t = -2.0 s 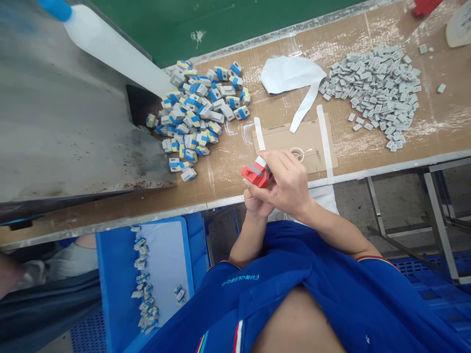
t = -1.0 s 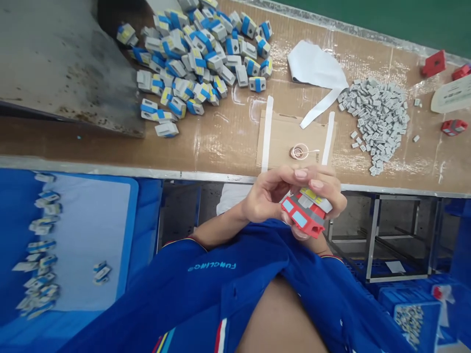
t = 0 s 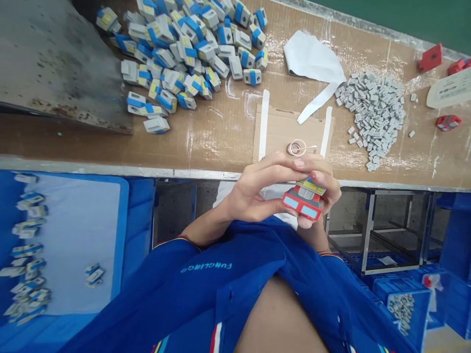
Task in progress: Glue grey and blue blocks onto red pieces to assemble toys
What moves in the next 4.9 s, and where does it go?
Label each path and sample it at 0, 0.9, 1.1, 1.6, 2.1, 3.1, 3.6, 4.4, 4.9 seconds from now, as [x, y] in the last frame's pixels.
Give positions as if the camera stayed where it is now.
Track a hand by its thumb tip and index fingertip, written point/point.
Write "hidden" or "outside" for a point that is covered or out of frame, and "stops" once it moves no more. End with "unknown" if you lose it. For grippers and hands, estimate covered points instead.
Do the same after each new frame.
red toy with grey and blue block attached: [304, 200] [297, 201] [294, 202] [290, 197] [289, 196] [289, 203] [291, 196] [295, 183] [290, 168]
left hand: [301, 218]/[301, 182] [294, 220]/[296, 181] [293, 224]/[299, 182] [293, 217]/[302, 174] [293, 214]/[302, 172] [292, 219]/[300, 179] [290, 216]/[298, 174] [273, 203]/[286, 164] [279, 165]/[283, 149]

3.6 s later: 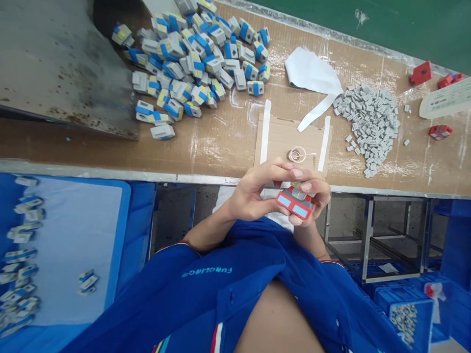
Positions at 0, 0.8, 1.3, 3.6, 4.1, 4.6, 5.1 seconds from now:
red toy with grey and blue block attached: [295, 201] [297, 189] [291, 174] hidden hidden hidden hidden
left hand: [292, 221]/[299, 181] [275, 208]/[288, 171] [281, 171]/[285, 156] unknown
right hand: [281, 229]/[289, 189] [272, 209]/[284, 173] [272, 179]/[297, 139] [335, 161]/[341, 165] [333, 160]/[338, 166] [334, 160]/[338, 167] [336, 161]/[340, 173]

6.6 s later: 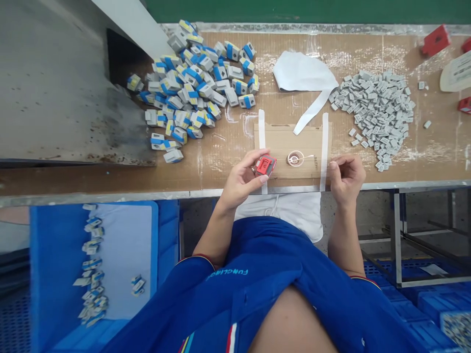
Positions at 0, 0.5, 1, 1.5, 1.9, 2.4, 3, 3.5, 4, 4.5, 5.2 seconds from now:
red toy piece with blue windows: [265, 166] [270, 168] [270, 165] [268, 163] [268, 162] [271, 165] [277, 168] stops
thin wooden glue stick: [305, 157] [304, 159] [303, 156] [299, 154] [298, 155] [307, 155] [297, 162] [288, 166] [288, 169] [288, 168] [305, 160]
left hand: [270, 180]/[269, 152] [277, 180]/[275, 153] [266, 172]/[270, 152] [264, 164]/[267, 150] [274, 176]/[268, 147] [279, 183]/[273, 151] [285, 187]/[279, 159] stops
right hand: [329, 163]/[333, 167] [308, 157]/[304, 157] [309, 153]/[303, 155] [298, 150]/[298, 157] [297, 151]/[300, 160] [318, 146]/[318, 154] [308, 157]/[307, 162] [290, 164]/[293, 169] [288, 164]/[293, 173] [292, 165]/[295, 171] [355, 142]/[353, 138]

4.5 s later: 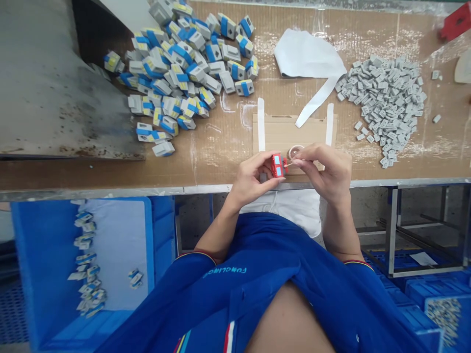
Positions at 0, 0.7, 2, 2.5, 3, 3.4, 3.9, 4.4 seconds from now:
red toy piece with blue windows: [277, 166] [276, 165] [282, 174] [281, 175] [279, 176] [280, 183] [279, 179] [277, 178]
thin wooden glue stick: [290, 164] [307, 157] stops
small flat grey block: hidden [363, 136] [294, 176] [289, 174] [286, 175] hidden hidden hidden
left hand: [285, 183]/[283, 156] [284, 184]/[280, 156] [287, 192]/[288, 162] [286, 190]/[287, 162] [284, 193]/[286, 164] [282, 203]/[291, 170] [281, 195]/[285, 171] [279, 192]/[284, 172]
right hand: [295, 162]/[297, 168] [361, 137]/[359, 133] [292, 175]/[294, 171] [288, 173]/[287, 173] [287, 177]/[282, 177] [284, 184]/[286, 184] [283, 184]/[286, 191] [283, 182]/[284, 192]

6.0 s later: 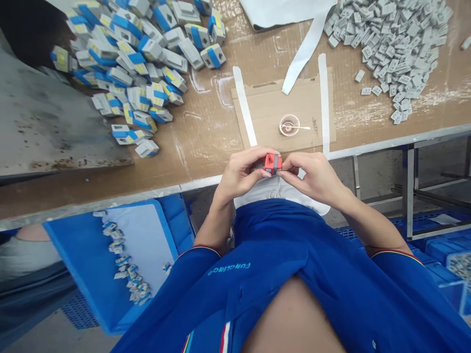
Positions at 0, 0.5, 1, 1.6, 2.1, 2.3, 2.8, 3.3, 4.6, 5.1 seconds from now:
red toy piece with blue windows: [273, 162] [272, 166] [268, 159] [267, 157] [273, 155] [274, 151] stops
thin wooden glue stick: [300, 127] [300, 127] [300, 127] [300, 127] [300, 127] [301, 127] [298, 116] [305, 114] [285, 138] [284, 136]
left hand: [275, 178]/[279, 156] [273, 181]/[281, 158] [270, 174]/[277, 152] [270, 173]/[274, 150] [282, 169]/[281, 143] [283, 165]/[280, 140] [280, 164]/[276, 140] stops
right hand: [279, 173]/[285, 179] [279, 175]/[286, 185] [277, 169]/[284, 179] [275, 168]/[281, 176] [302, 146]/[306, 145] [306, 132]/[304, 125] [310, 111]/[304, 113] [321, 106]/[318, 113] [300, 131]/[300, 132] [298, 133]/[299, 131]

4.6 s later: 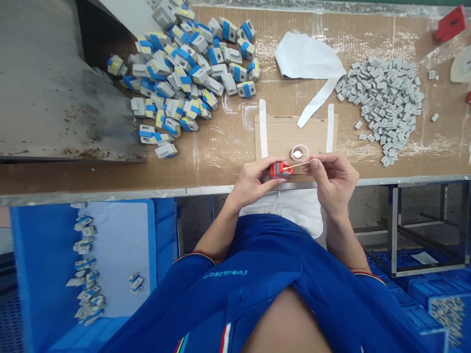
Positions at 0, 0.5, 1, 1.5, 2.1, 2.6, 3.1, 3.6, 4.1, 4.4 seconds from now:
red toy piece with blue windows: [280, 171] [280, 171] [280, 171] [281, 171] [281, 171] [279, 172] [268, 177] [216, 188] [220, 191] [221, 191]
thin wooden glue stick: [298, 165] [297, 163] [299, 167] [301, 171] [297, 173] [313, 156] [312, 154] [312, 154] hidden hidden
left hand: [287, 184]/[287, 161] [286, 183]/[286, 161] [286, 183]/[287, 161] [285, 183]/[288, 162] [282, 182]/[288, 162] [283, 183]/[286, 162] [272, 192]/[273, 168] [227, 200]/[220, 177] [230, 204]/[224, 180] [231, 204]/[224, 177]
right hand: [310, 161]/[309, 161] [308, 162]/[308, 160] [310, 168]/[309, 168] [311, 173]/[309, 177] [302, 176]/[302, 179] [325, 157]/[324, 158] [313, 146]/[310, 127] [215, 107]/[204, 94] [217, 94]/[211, 88] [212, 104]/[207, 96]

